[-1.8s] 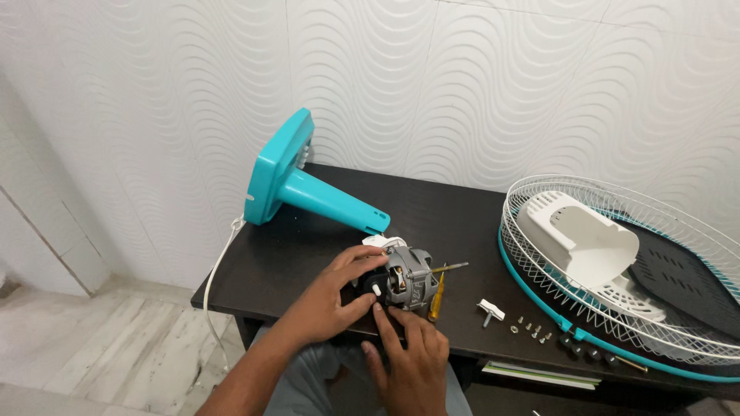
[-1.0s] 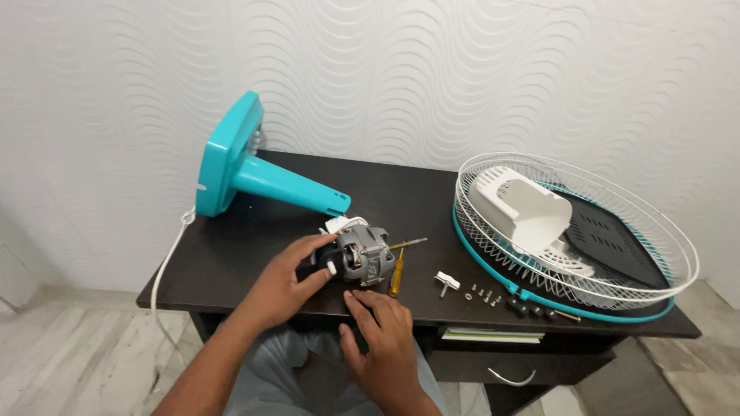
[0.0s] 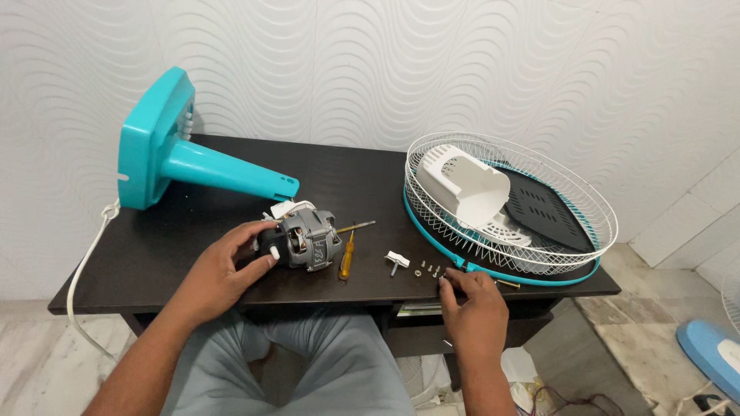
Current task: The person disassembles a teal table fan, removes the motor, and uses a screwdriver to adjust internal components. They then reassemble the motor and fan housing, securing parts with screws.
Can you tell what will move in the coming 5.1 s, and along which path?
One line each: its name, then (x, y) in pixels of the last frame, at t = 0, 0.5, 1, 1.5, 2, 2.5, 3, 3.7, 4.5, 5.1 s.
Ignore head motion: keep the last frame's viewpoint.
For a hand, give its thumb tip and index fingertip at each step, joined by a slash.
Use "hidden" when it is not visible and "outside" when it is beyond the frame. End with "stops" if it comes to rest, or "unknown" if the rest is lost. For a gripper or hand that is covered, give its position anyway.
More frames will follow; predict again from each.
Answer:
grey metal fan motor: (303, 240) (299, 238) (289, 235) (279, 223) (271, 223) (275, 228) (271, 227) (254, 242) (287, 200) (293, 209)
small metal screw: (443, 276) (440, 270) (300, 253) hidden hidden hidden hidden hidden hidden hidden
left hand: (271, 261)/(276, 226) (273, 259)/(277, 226) (267, 261)/(268, 227) (267, 262)/(270, 224) (268, 260)/(270, 225) (264, 257)/(269, 221) (257, 266)/(258, 227) (247, 296)/(246, 255) (270, 229)/(273, 201) (270, 234)/(274, 205)
right hand: (444, 281)/(449, 270) (445, 272)/(449, 270) (304, 259)/(306, 247) (279, 245)/(282, 235) (277, 245)/(282, 232) (270, 241)/(272, 228) (258, 245)/(263, 233) (238, 281)/(249, 273) (277, 210)/(276, 202) (319, 229)/(323, 209)

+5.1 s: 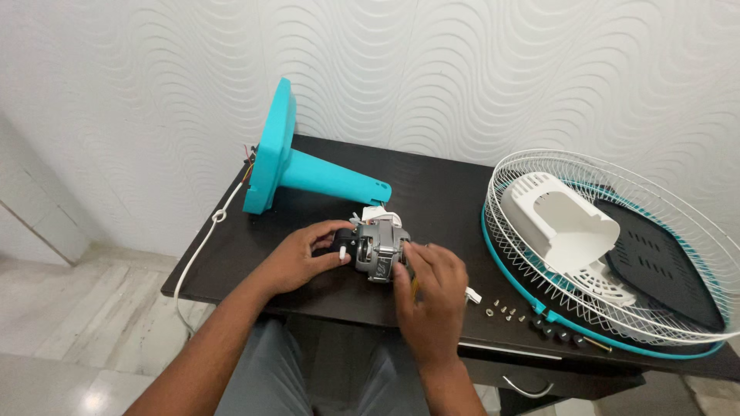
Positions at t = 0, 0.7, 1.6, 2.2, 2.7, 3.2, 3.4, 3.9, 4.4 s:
white plastic gear with metal pin: (473, 296) (473, 296) (473, 296) (473, 296) (473, 296) (473, 296) (469, 297) (468, 285) (377, 262)
left hand: (347, 261)/(354, 229) (347, 265)/(338, 207) (222, 368)/(212, 344) (261, 378)/(255, 367) outside (345, 243)/(330, 209) (353, 249)/(348, 209) (347, 259)/(358, 230) (352, 259)/(361, 238)
right hand: (398, 269)/(405, 248) (430, 284)/(440, 266) (393, 269)/(409, 249) (403, 238)/(420, 220) (402, 252)/(418, 233) (481, 289)/(475, 269) (474, 298)/(463, 278) (462, 295)/(472, 264) (370, 269)/(380, 248)

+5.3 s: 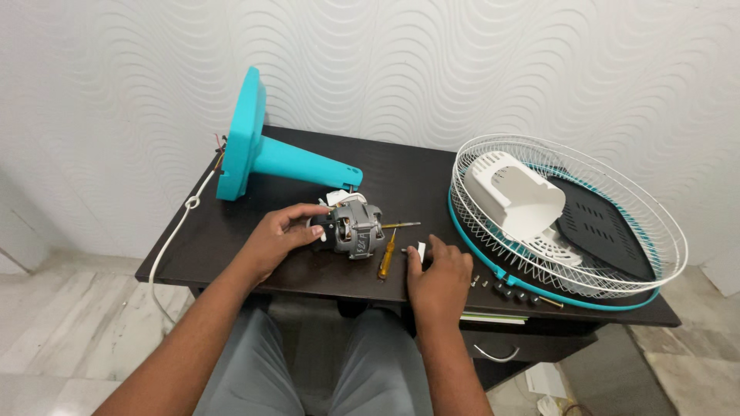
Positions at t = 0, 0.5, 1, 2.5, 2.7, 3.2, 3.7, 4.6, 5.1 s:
yellow-handled screwdriver: (386, 257) (386, 257) (386, 257) (347, 265) (350, 264) (350, 262) stops
right hand: (411, 249)/(432, 236) (543, 292)/(550, 284) (395, 276)/(403, 264) (347, 279)/(357, 262) (350, 274)/(359, 259) (351, 270)/(357, 258) (340, 280)/(342, 265) (347, 276)/(354, 258) (346, 275)/(353, 258)

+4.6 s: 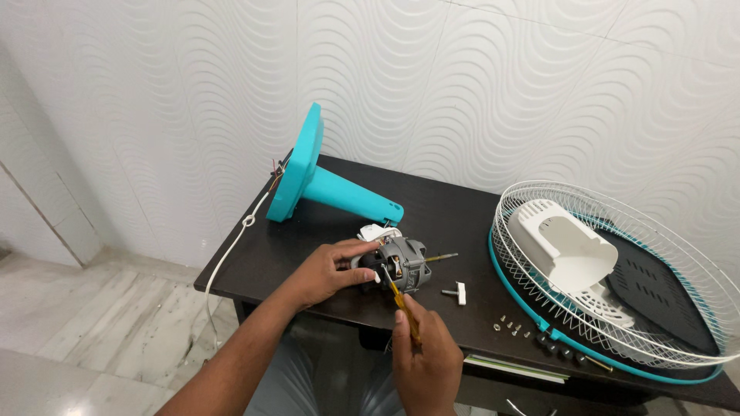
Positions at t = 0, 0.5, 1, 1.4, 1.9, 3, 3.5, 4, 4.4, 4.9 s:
right hand: (399, 314)/(407, 297) (397, 313)/(405, 297) (397, 312)/(404, 295) (396, 314)/(404, 297) (399, 314)/(408, 295) (397, 311)/(405, 295) (397, 315)/(405, 297) (397, 313)/(406, 297) (401, 305)/(411, 298) (400, 309)/(413, 311)

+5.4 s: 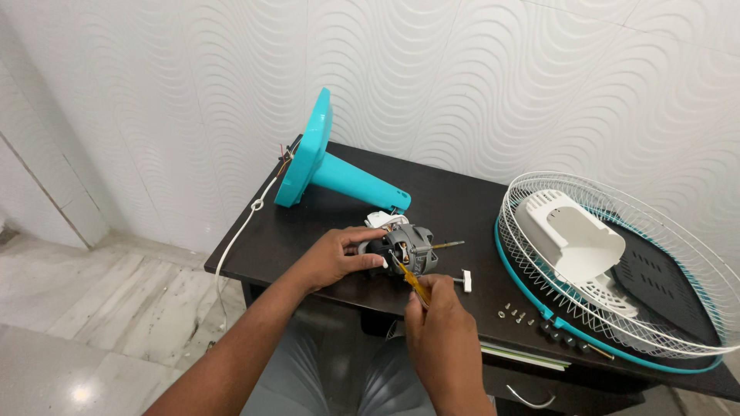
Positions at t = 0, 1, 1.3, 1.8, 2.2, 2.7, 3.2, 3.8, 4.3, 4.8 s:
yellow-handled screwdriver: (413, 282) (404, 275) (406, 281) (408, 278) (401, 273) (397, 265) (401, 265) stops
right hand: (412, 295)/(425, 286) (410, 283)/(413, 298) (402, 289)/(415, 283) (407, 281)/(417, 284) (402, 285)/(409, 275) (403, 280)/(407, 270) (410, 267)/(402, 282) (403, 270)/(403, 266) (409, 288)/(408, 263) (408, 274)/(403, 273)

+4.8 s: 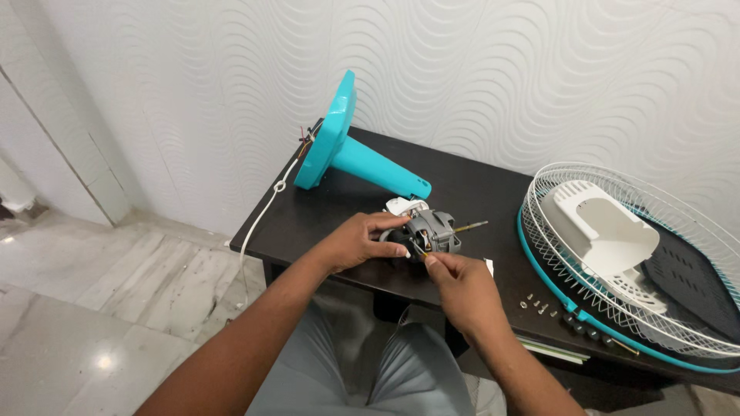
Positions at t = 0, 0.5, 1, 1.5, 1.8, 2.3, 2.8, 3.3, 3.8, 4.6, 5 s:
right hand: (430, 260)/(424, 260) (432, 274)/(428, 248) (429, 250)/(428, 250) (428, 269)/(427, 260) (428, 268)/(427, 264) (423, 246)/(419, 262) (429, 247)/(415, 257) (425, 259)/(435, 267) (427, 247)/(426, 263) (426, 250)/(424, 263) (436, 271)/(429, 245)

